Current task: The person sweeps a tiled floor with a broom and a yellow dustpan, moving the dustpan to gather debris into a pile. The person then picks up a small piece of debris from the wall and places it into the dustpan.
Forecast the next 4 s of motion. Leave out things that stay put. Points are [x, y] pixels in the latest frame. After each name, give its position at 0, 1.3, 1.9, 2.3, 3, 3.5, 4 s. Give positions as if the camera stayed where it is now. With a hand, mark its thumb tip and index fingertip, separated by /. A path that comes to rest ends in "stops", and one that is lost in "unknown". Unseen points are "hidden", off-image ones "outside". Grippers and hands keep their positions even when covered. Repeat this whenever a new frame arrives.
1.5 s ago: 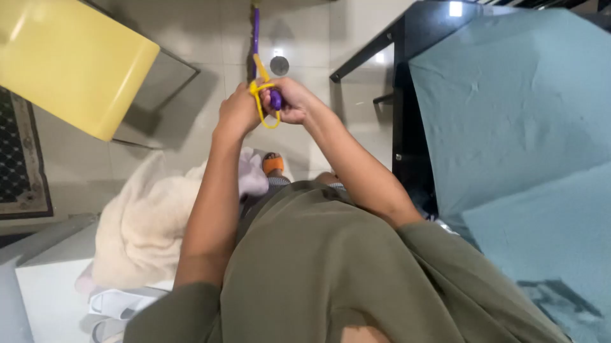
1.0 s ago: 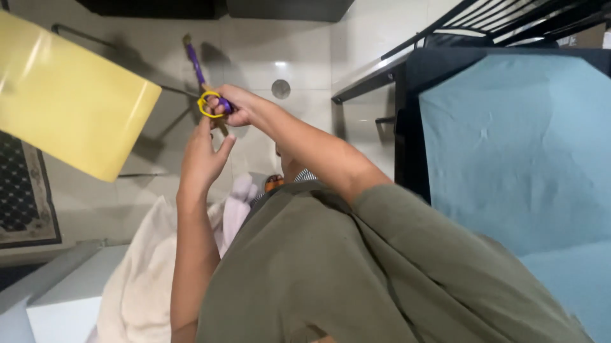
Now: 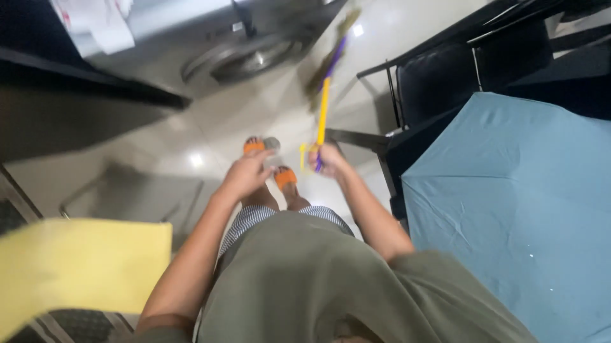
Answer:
grass broom with yellow and purple handle: [326, 93] [370, 2] outside outside outside outside outside
left hand: [274, 169]/[274, 150] [402, 21]/[414, 11] outside outside outside outside outside
right hand: [315, 143]/[314, 145] [366, 54]/[364, 58] [386, 20]/[384, 20] outside outside outside outside

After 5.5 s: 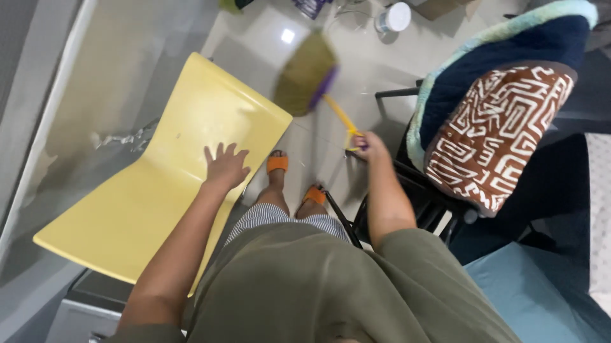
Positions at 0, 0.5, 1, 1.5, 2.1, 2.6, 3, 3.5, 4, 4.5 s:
grass broom with yellow and purple handle: [333, 106] [287, 76] [329, 85] [270, 79] [239, 95] [185, 223] [231, 221] [182, 286] [234, 198] [169, 257]
left hand: [247, 170]/[245, 150] [249, 165]/[243, 145] [241, 155]/[229, 140] [188, 175]/[175, 164] [160, 223]/[138, 208] [246, 167]/[232, 157] [274, 169]/[267, 160] [183, 207]/[157, 204] [180, 237]/[158, 234] [194, 219]/[175, 212]
right hand: [353, 130]/[355, 131] [311, 128]/[306, 129] [336, 100]/[335, 101] [296, 62]/[299, 64] [322, 114]/[318, 121] [318, 239]/[276, 200] [300, 245]/[301, 239] [219, 226]/[214, 218] [296, 74]/[281, 45] [193, 167]/[182, 156]

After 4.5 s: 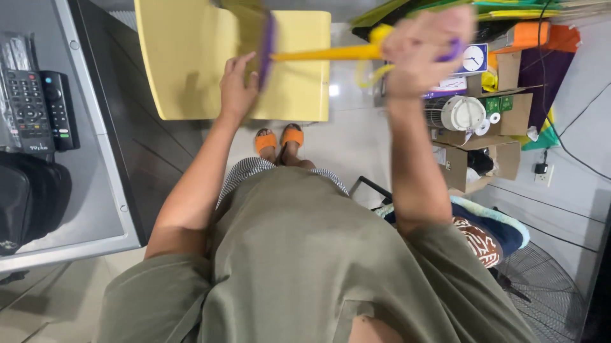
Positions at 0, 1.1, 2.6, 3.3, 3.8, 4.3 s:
grass broom with yellow and purple handle: [301, 55] [376, 95] [380, 20] outside outside [366, 23]
left hand: [253, 76]/[252, 54] [252, 83]/[253, 61] [266, 66]/[247, 41] [338, 56]/[320, 38] [268, 64]/[250, 44] [234, 100]/[212, 78]
right hand: [455, 24]/[449, 15] [583, 83]/[551, 91] outside outside outside outside

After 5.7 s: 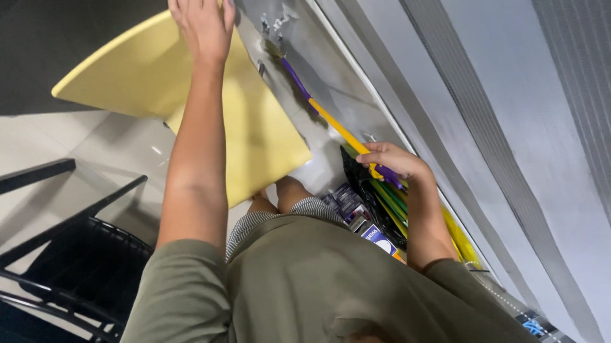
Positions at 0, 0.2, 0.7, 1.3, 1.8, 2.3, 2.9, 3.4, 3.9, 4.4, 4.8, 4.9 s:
grass broom with yellow and purple handle: [325, 114] [316, 114] [287, 140] [255, 138] [262, 111] [276, 117] [280, 139] [301, 130] [296, 163] [302, 123] [295, 146] [296, 148]
yellow plastic chair with metal legs: [191, 105] [183, 123] [151, 162] [148, 172] [154, 166] stops
left hand: [224, 4]/outside [212, 39]/[206, 30] [143, 110]/[138, 105] [150, 145]/[147, 134] [172, 185]/[174, 183] [190, 191]/[194, 184] [195, 196]/[200, 189] [214, 196]/[218, 191] [214, 204]/[218, 199] [217, 201]/[223, 196] [222, 200]/[226, 195] [224, 200]/[229, 195]
right hand: [359, 160]/[356, 152] [353, 171]/[349, 158] [322, 197]/[320, 181] [280, 164]/[278, 161] [294, 158]/[294, 145] [319, 158]/[316, 146] [336, 195]/[333, 181] [331, 193]/[332, 180] [347, 223]/[346, 208] [336, 193]/[336, 180] [346, 200]/[344, 186] [354, 209]/[352, 194]

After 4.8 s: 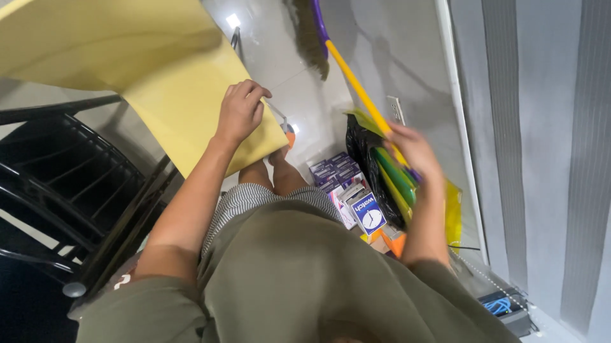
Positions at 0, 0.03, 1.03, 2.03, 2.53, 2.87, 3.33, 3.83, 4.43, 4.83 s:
grass broom with yellow and purple handle: [345, 67] [348, 67] [362, 17] outside [343, 13] [330, 44] [323, 24] [315, 71] [299, 57] [318, 41]
left hand: [257, 103]/[266, 97] [260, 104]/[269, 97] [276, 103]/[286, 96] [277, 82]/[286, 75] [285, 91]/[293, 86] [286, 90]/[294, 84] [278, 90]/[287, 86] [266, 98]/[271, 94] [269, 95]/[277, 92] [280, 97]/[289, 94]
right hand: [388, 137]/[384, 125] [398, 146]/[395, 133] [393, 106]/[392, 90] [369, 76]/[368, 64] [373, 101]/[372, 89] [343, 100]/[343, 95] [344, 126]/[347, 113] [347, 129]/[348, 119] [321, 106]/[324, 98] [365, 115]/[366, 101]

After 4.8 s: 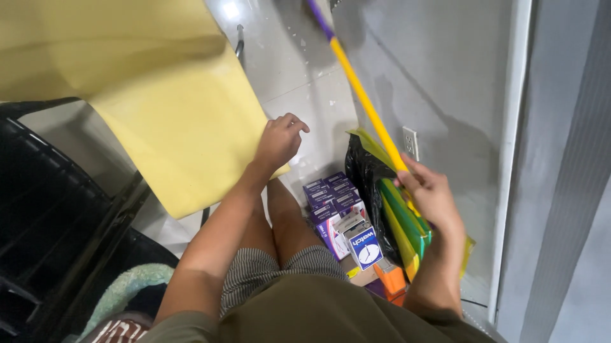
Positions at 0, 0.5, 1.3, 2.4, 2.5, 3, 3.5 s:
grass broom with yellow and purple handle: [349, 71] [313, 92] [330, 38] [319, 30] [320, 28] [346, 19] [354, 5]
left hand: [294, 134]/[305, 132] [298, 136]/[309, 134] [357, 81]/[360, 56] [345, 68]/[349, 57] [348, 64]/[351, 55] outside outside
right hand: [399, 171]/[400, 152] [335, 160]/[335, 147] [382, 79]/[377, 84] [370, 59]/[363, 74] [372, 59]/[365, 73] [409, 29]/[401, 44] [425, 4]/[416, 21]

